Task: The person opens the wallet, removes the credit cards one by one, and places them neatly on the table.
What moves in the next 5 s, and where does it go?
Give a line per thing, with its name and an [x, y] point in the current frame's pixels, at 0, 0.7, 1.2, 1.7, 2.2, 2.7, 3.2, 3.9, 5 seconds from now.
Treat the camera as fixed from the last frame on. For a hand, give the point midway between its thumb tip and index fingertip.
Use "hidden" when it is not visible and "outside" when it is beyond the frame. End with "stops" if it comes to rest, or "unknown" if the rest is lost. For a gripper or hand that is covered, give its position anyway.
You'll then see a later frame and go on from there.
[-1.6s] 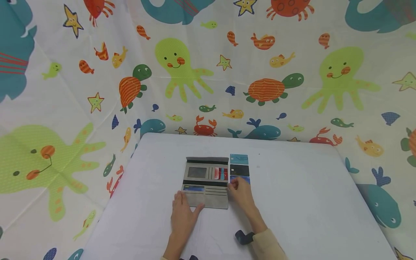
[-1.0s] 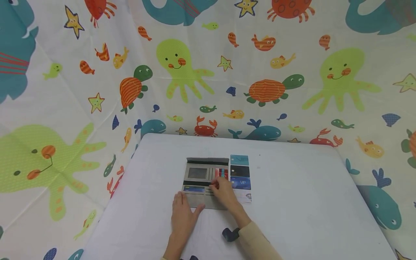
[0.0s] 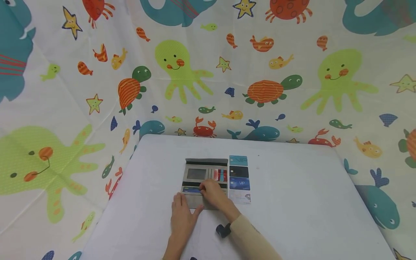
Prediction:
blue UP credit card: [192, 190] [192, 190] [192, 190] [192, 189] [193, 188] [193, 184] [193, 178] [198, 178] [216, 180]
left hand: [188, 202] [188, 201] [188, 201] [188, 201] [189, 201] [189, 198] [189, 192] [191, 200] [190, 200]
right hand: [196, 192] [195, 192] [197, 190] [196, 186] [197, 189] [197, 184] [198, 177] [201, 178] [220, 178]

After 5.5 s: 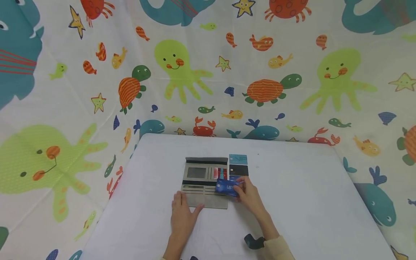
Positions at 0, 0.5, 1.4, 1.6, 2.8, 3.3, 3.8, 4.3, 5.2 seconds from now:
blue UP credit card: [227, 187] [233, 196] [242, 209] [243, 210] [243, 210] [244, 210] [240, 209] stops
right hand: [232, 185] [239, 194] [246, 206] [248, 206] [250, 206] [250, 203] [238, 194] [218, 191] [204, 189]

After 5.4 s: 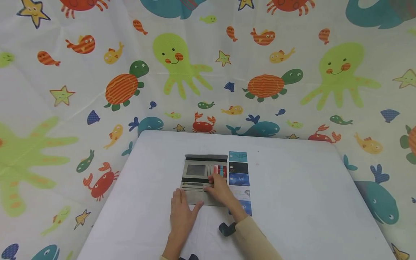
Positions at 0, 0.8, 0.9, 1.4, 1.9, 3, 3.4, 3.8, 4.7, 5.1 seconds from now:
black VIP card: hidden [192, 185] [192, 185] [191, 182] [189, 175] stops
right hand: [202, 185] [195, 185] [195, 186] [195, 185] [193, 178] [193, 178] [193, 180] [195, 175] stops

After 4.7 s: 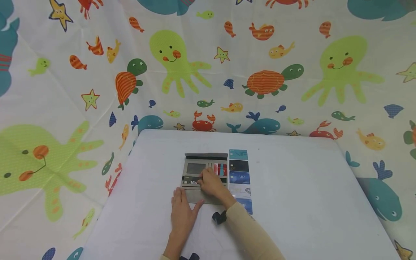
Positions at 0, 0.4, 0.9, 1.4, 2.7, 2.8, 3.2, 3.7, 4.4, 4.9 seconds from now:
black VIP card: [192, 181] [192, 179] [193, 177] [195, 176] [209, 168] [212, 167] [225, 162] [245, 151] [258, 153] [258, 156]
right hand: [195, 181] [196, 179] [196, 176] [197, 177] [211, 171] [214, 168] [230, 159] [250, 153] [264, 154] [263, 157]

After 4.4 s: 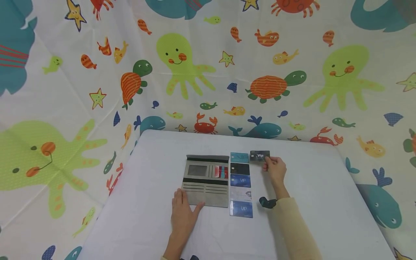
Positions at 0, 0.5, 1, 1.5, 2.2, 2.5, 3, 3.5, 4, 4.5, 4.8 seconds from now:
right hand: [265, 158] [264, 161] [263, 161] [263, 161] [262, 164] [263, 161] [253, 159] [237, 161] [224, 165] [216, 168] [213, 170]

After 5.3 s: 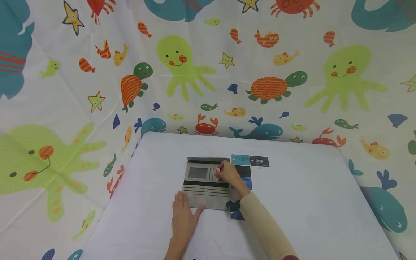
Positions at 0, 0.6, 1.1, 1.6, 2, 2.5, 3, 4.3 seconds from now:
red and white card: [217, 173] [218, 174] [218, 174] [218, 174] [219, 174] [220, 173] [222, 173] [226, 174]
right hand: [214, 172] [213, 173] [214, 173] [216, 173] [218, 172] [218, 173] [219, 172] [231, 175]

